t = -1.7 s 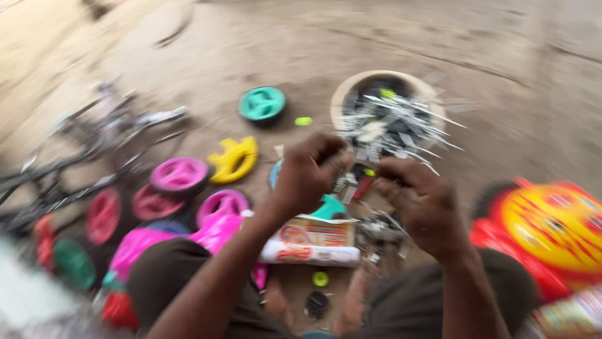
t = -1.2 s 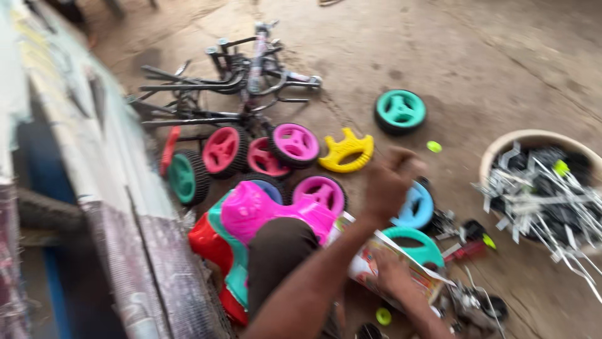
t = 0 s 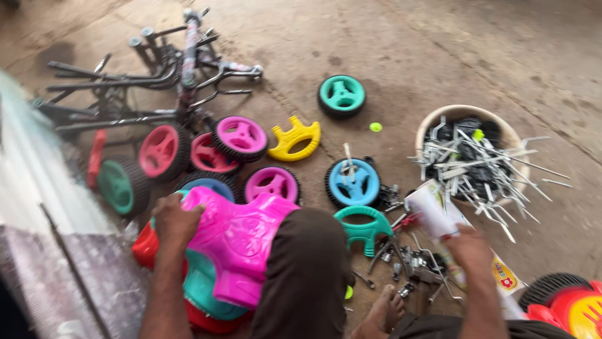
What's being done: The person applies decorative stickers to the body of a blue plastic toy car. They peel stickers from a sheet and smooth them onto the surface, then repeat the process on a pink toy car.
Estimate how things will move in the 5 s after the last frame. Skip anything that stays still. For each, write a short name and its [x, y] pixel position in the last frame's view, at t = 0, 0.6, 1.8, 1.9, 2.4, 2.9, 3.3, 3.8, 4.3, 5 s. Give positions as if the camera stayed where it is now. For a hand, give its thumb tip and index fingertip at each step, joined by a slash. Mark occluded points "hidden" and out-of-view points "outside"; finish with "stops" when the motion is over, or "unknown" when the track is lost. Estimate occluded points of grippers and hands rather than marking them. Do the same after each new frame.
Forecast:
colorful sticker sheet: [461, 247] [440, 260] [446, 271] [439, 237] [434, 203] [423, 192] [409, 231] [423, 199] [419, 202] [395, 218]
pink plastic toy car body: [237, 240] [324, 143] [357, 188] [357, 185] [356, 158] stops
left hand: [205, 202]/[180, 188] [299, 95]/[293, 93] [375, 151]/[366, 134] [390, 175]/[385, 155] [385, 197]/[387, 193] [358, 169]/[373, 166] [375, 195]/[375, 194] [343, 159]/[386, 169] [377, 192]/[380, 192] [369, 162]/[380, 170]
right hand: [441, 236]/[446, 226] [363, 210]/[371, 196] [396, 257]/[404, 239] [408, 235]/[421, 223] [385, 240]/[389, 215] [411, 207]/[416, 192] [413, 216]/[418, 210] [377, 229]/[376, 219] [382, 218]/[389, 207] [424, 200]/[437, 186]

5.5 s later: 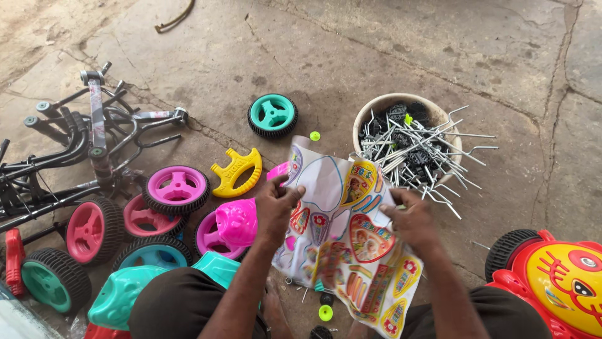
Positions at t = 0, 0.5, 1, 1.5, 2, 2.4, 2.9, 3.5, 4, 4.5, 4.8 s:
colorful sticker sheet: [346, 235] [393, 227] [417, 215] [438, 219] [408, 209] [392, 206] [387, 206] [380, 209] [381, 207] [328, 227] [332, 231]
left hand: [301, 188]/[288, 175] [334, 209]/[312, 203] [332, 185]/[342, 189] [338, 188]/[352, 193] [319, 185]/[360, 196] [312, 186]/[314, 186] [309, 192]/[301, 164] [304, 198]/[294, 168] [306, 205]/[295, 173] [249, 228]/[235, 204] [255, 225]/[242, 203]
right hand: [383, 207]/[386, 193] [420, 185]/[421, 177] [491, 180]/[476, 170] [495, 188]/[482, 175] [487, 175]/[470, 160] [479, 169]/[474, 161] [457, 170]/[456, 161] [448, 178]/[447, 170] [435, 170]/[438, 166] [381, 183]/[384, 174] [387, 184]/[387, 175]

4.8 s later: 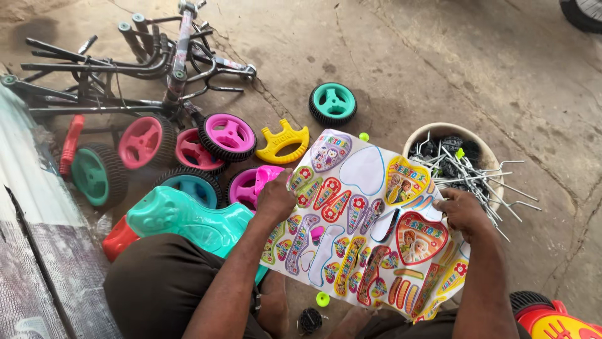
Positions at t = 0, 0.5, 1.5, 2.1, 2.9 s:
colorful sticker sheet: [362, 224] [365, 226] [375, 224] [479, 220] [452, 198]
left hand: [295, 193]/[289, 169] [299, 193]/[294, 167] [306, 184]/[303, 157] [464, 203]/[473, 175] [432, 212]/[427, 196]
right hand: [430, 201]/[431, 193] [437, 203]/[435, 195] [440, 205]/[437, 192] [373, 206]/[368, 191] [348, 241]/[341, 226]

